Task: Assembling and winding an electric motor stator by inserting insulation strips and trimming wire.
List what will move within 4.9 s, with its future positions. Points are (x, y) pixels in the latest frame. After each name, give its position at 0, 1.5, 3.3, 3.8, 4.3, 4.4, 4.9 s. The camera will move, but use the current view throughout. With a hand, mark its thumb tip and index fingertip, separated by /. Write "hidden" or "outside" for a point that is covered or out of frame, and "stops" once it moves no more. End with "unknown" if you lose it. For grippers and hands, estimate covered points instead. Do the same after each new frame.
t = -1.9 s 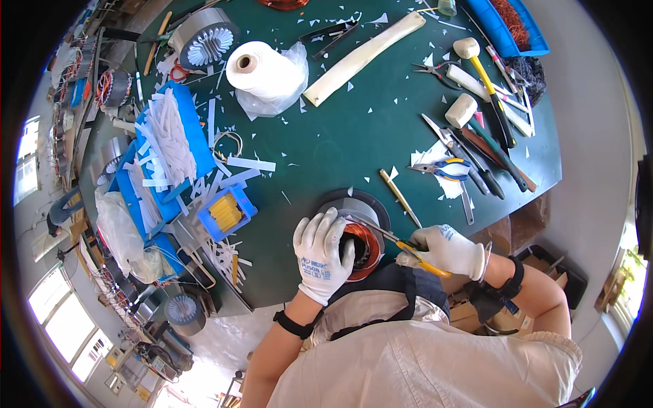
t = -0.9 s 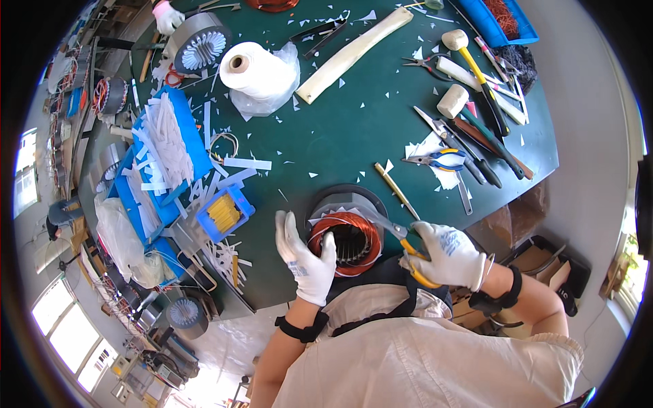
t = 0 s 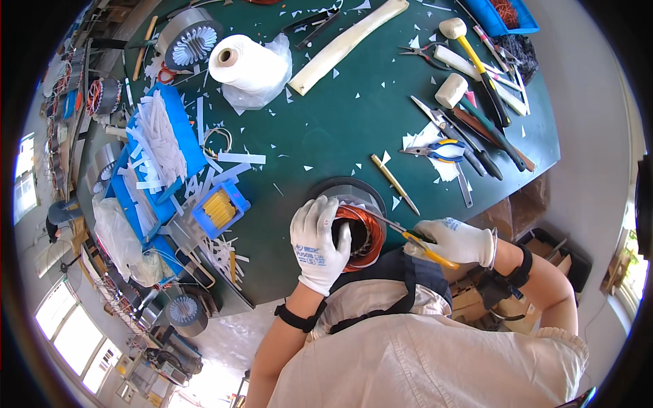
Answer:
yellow-handled scissors: (406, 235) (399, 256) (408, 237) (400, 230) (408, 232) stops
left hand: (343, 227)/(335, 200) (337, 227)/(335, 208) (338, 225)/(311, 201) (337, 227)/(323, 200) (349, 230)/(339, 205) (348, 229)/(339, 207) (351, 230)/(348, 209)
right hand: (404, 247)/(420, 243) (402, 268)/(408, 264) (406, 258)/(421, 239) (405, 246)/(426, 235) stops

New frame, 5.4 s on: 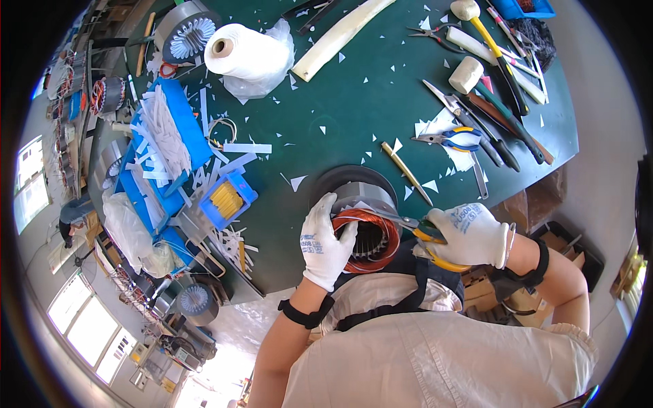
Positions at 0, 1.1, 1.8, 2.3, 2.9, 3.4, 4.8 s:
yellow-handled scissors: (416, 228) (418, 250) (410, 251) (414, 248) (422, 240) (413, 259) (426, 149)
right hand: (421, 248)/(437, 230) (421, 259)/(429, 250) (411, 264)/(427, 260) (413, 262)/(428, 256) (413, 249)/(430, 247) (409, 274)/(431, 267) (416, 250)/(398, 251)

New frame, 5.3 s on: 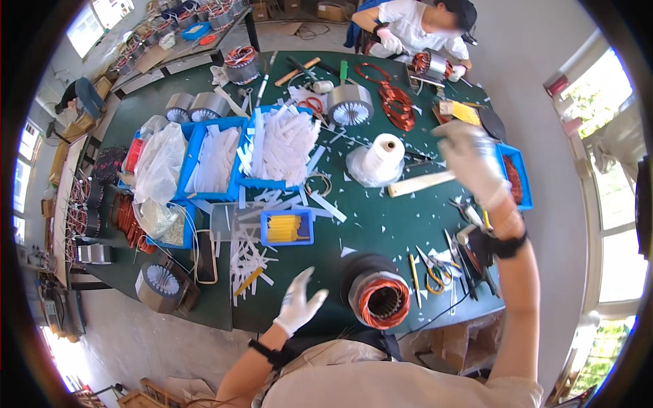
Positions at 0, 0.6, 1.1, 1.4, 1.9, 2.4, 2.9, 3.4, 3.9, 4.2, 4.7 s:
length of white binding cord: hidden (351, 149) (351, 149) (360, 129) (334, 178) (338, 258) (534, 154) (302, 328) (355, 248) (311, 292) (315, 262)
left hand: (324, 295)/(311, 272) (326, 280)/(325, 267) (330, 270)/(328, 257) (329, 271)/(327, 257) (398, 231)/(398, 202) (220, 357)/(233, 351) (146, 390)/(147, 390) outside/(209, 321) (122, 348)/(127, 344) (211, 342)/(202, 305) (271, 316)/(270, 322)
right hand: (443, 144)/(434, 138) (388, 190)/(389, 157) (374, 151)/(377, 165) (392, 127)/(382, 132) (409, 217)/(401, 212) (526, 90)/(523, 76) (621, 136)/(618, 133) (320, 281)/(299, 252) (542, 128)/(541, 116) (414, 201)/(414, 191) (445, 275)/(448, 265)

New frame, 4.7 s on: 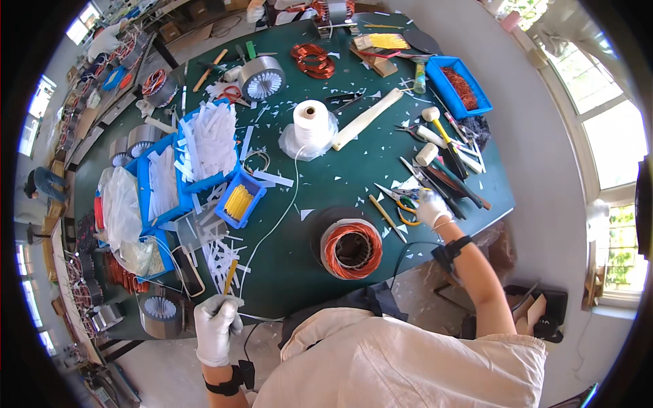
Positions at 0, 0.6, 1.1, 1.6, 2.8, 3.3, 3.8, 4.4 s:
yellow-handled scissors: (400, 203) (414, 193) (278, 274) (284, 272) (423, 184) (418, 198) stops
length of white binding cord: (267, 235) (201, 287) (196, 311) (255, 299) (222, 269) (311, 298) (450, 352) (407, 305)
left hand: (233, 299)/(240, 307) (157, 349)/(173, 341) (162, 369)/(178, 360) (222, 313)/(202, 296) (144, 188)/(151, 190) (254, 304)/(284, 299) (109, 300)/(112, 292) (188, 292)/(193, 283)
right hand: (419, 203)/(419, 193) (413, 198)/(416, 189) (276, 274)/(286, 295) (283, 290)/(295, 290) (426, 196)/(434, 190) (318, 334)/(302, 315) (574, 289)/(572, 289) (570, 272)/(567, 266)

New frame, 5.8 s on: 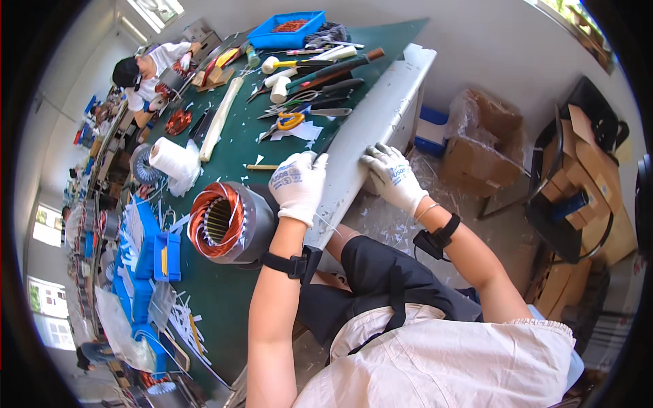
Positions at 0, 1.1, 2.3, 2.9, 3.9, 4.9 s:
length of white binding cord: (326, 222) (329, 224) (278, 291) (304, 237) (314, 283) (294, 279)
green table mat: (240, 143) (241, 151) (200, 185) stops
thin wire lacing needle: hidden hidden (286, 288) hidden (315, 277) (304, 286)
left hand: (325, 157)/(314, 162) (347, 174)/(331, 169) (265, 320)/(289, 323) (298, 282)/(309, 280) (309, 291)/(314, 279) (308, 300)/(303, 296)
right hand: (374, 170)/(367, 159) (360, 217)/(352, 210) (293, 295)/(280, 282) (318, 194)/(313, 188) (312, 267)/(314, 264) (309, 291)/(303, 285)

